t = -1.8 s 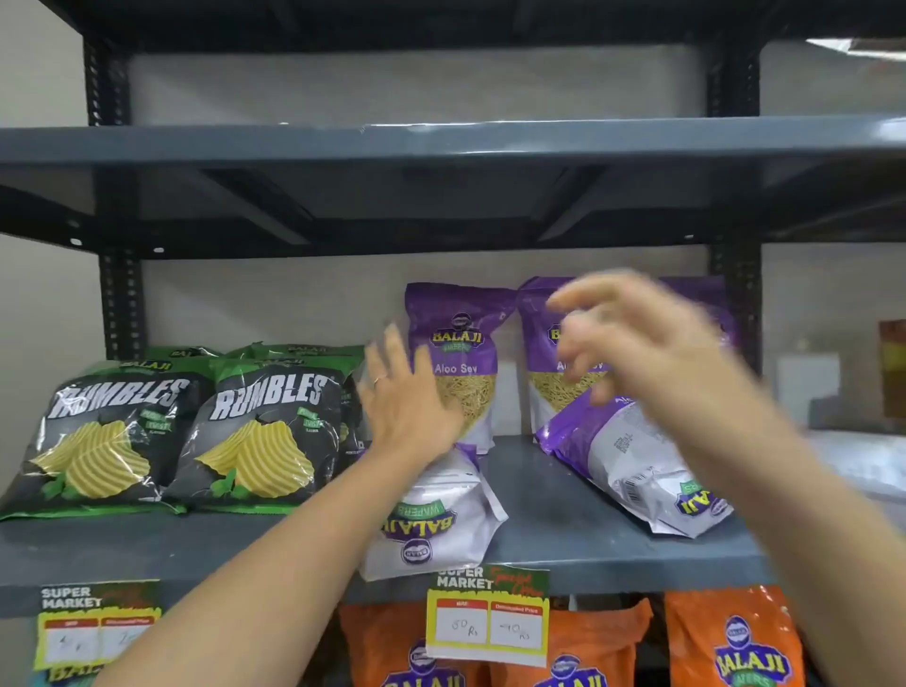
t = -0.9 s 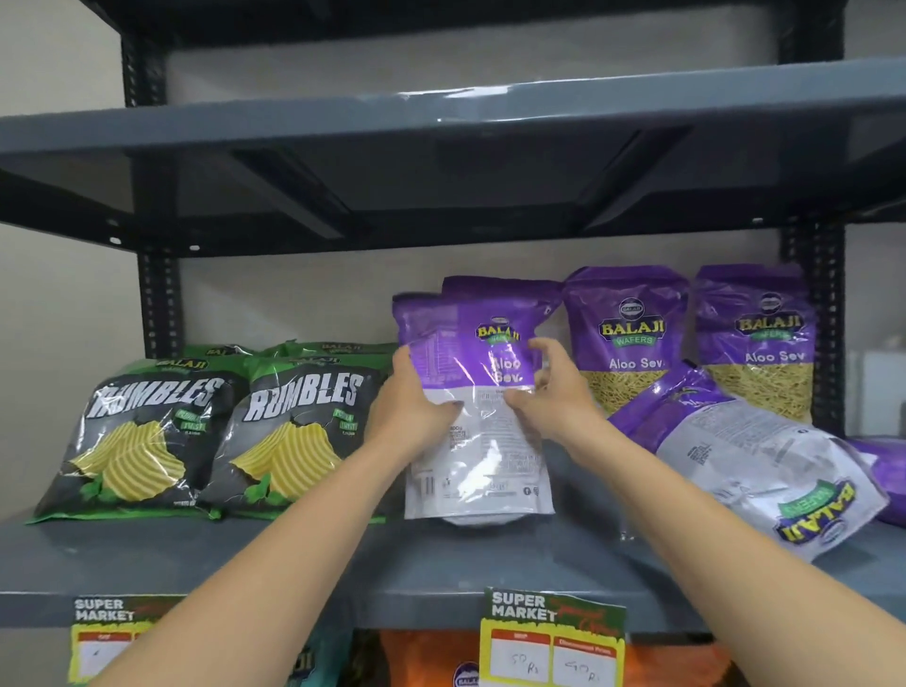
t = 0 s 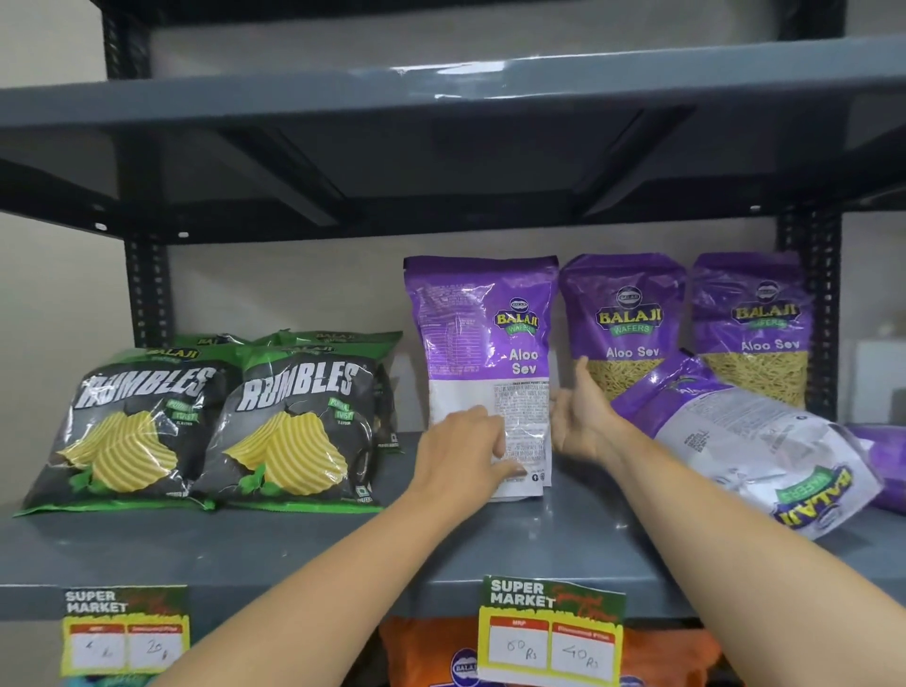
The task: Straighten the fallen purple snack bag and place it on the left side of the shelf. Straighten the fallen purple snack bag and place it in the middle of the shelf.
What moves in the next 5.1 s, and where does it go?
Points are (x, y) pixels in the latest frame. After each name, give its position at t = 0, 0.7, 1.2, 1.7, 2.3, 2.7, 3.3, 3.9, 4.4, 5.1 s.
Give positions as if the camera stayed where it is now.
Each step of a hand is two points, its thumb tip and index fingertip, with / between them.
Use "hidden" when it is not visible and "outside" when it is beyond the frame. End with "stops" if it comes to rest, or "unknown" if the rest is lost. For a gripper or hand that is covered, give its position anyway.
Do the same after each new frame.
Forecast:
purple Balaji Aloo Sev bag: (486, 377) (514, 373) (492, 365) (496, 365) (467, 378) (461, 384) stops
purple Balaji Aloo Sev bag: (747, 448) (747, 448) (747, 448) (747, 448) (747, 448) (747, 448) (744, 455) (712, 408) (677, 367) (655, 363)
left hand: (529, 461)/(498, 448) (500, 441)/(485, 410) (478, 390)/(471, 394) (495, 434)/(476, 408) (458, 483)/(438, 435) (460, 499)/(429, 443) (704, 457)/(673, 454) (697, 378)/(645, 389) (679, 382)/(608, 337) (709, 426)/(667, 392)
right hand: (579, 358)/(513, 393) (514, 394)/(524, 372) (502, 394)/(515, 391) (511, 436)/(507, 404) (489, 471)/(489, 427) (491, 485)/(491, 438) (706, 394)/(732, 416) (734, 385)/(727, 372) (707, 395)/(711, 366) (732, 353)/(710, 374)

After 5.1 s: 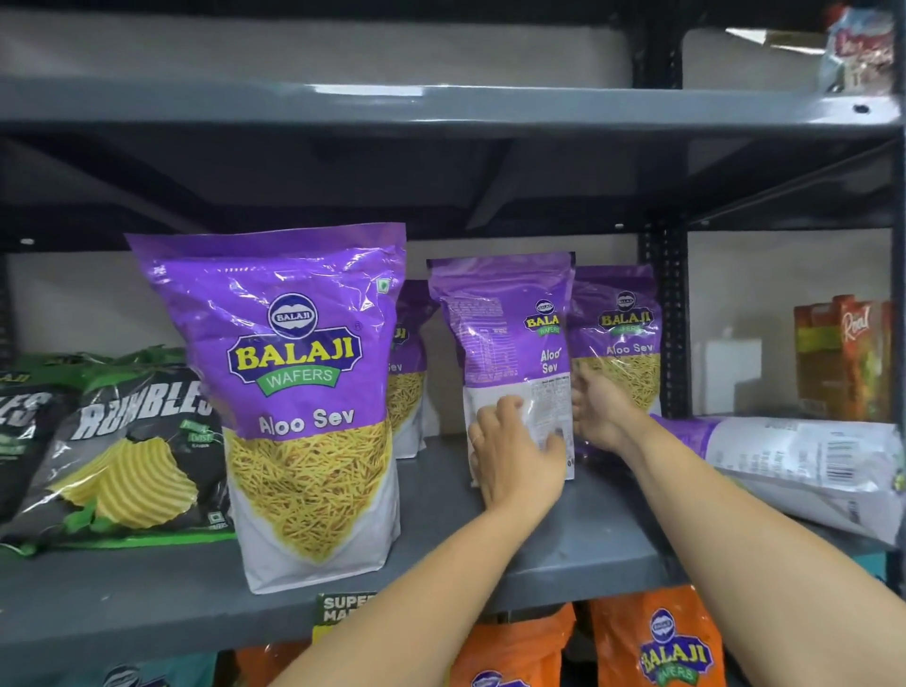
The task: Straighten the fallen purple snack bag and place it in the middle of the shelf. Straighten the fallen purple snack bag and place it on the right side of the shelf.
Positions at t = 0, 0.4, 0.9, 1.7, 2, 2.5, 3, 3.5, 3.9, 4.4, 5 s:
purple Balaji Aloo Sev bag: (514, 371) (514, 372) (509, 376) (507, 372) (511, 374) (519, 389) stops
purple Balaji Aloo Sev bag: (779, 467) (779, 467) (779, 467) (779, 467) (779, 467) (779, 467) (779, 467) (765, 467) (751, 445) (687, 360) (671, 357)
left hand: (552, 428)/(522, 399) (570, 400)/(502, 400) (504, 386)/(506, 392) (496, 375)/(468, 392) (499, 387)/(469, 397) (504, 400)/(463, 414) (639, 503)/(556, 437) (735, 435)/(707, 459) (716, 416)/(680, 406) (646, 386)/(620, 335) (682, 416)/(647, 362)
right hand: (585, 359)/(565, 379) (552, 406)/(559, 405) (532, 388)/(528, 376) (524, 410)/(526, 390) (526, 416)/(528, 391) (546, 439)/(547, 406) (638, 350)/(631, 355) (775, 418)/(791, 419) (748, 414)/(776, 426) (693, 391)/(696, 366) (746, 338)/(682, 371)

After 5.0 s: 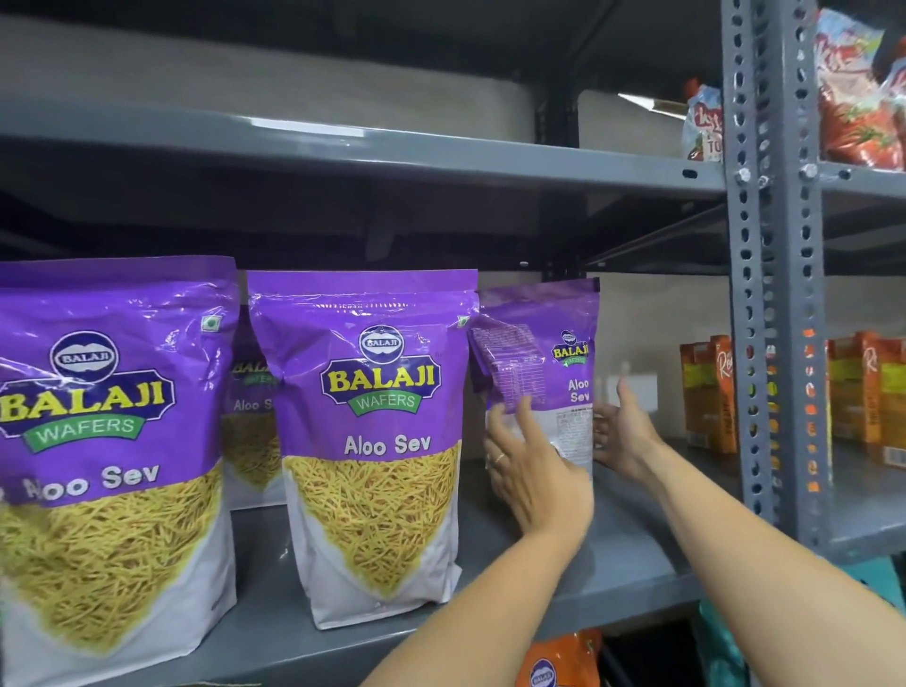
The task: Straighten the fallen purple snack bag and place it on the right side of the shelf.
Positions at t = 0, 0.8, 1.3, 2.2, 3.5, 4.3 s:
purple Balaji Aloo Sev bag: (368, 445) (368, 445) (368, 445) (368, 445) (370, 438) (329, 456)
purple Balaji Aloo Sev bag: (542, 397) (549, 404) (557, 398) (580, 407) (592, 425) (592, 425)
left hand: (554, 456)/(524, 401) (581, 433)/(521, 430) (535, 429)/(526, 426) (546, 452)/(530, 453) (372, 512)/(310, 469) (236, 657)/(154, 505)
right hand: (620, 377)/(566, 408) (571, 432)/(583, 411) (569, 432)/(572, 417) (599, 448)/(602, 427) (383, 540)/(426, 466) (304, 556)/(363, 450)

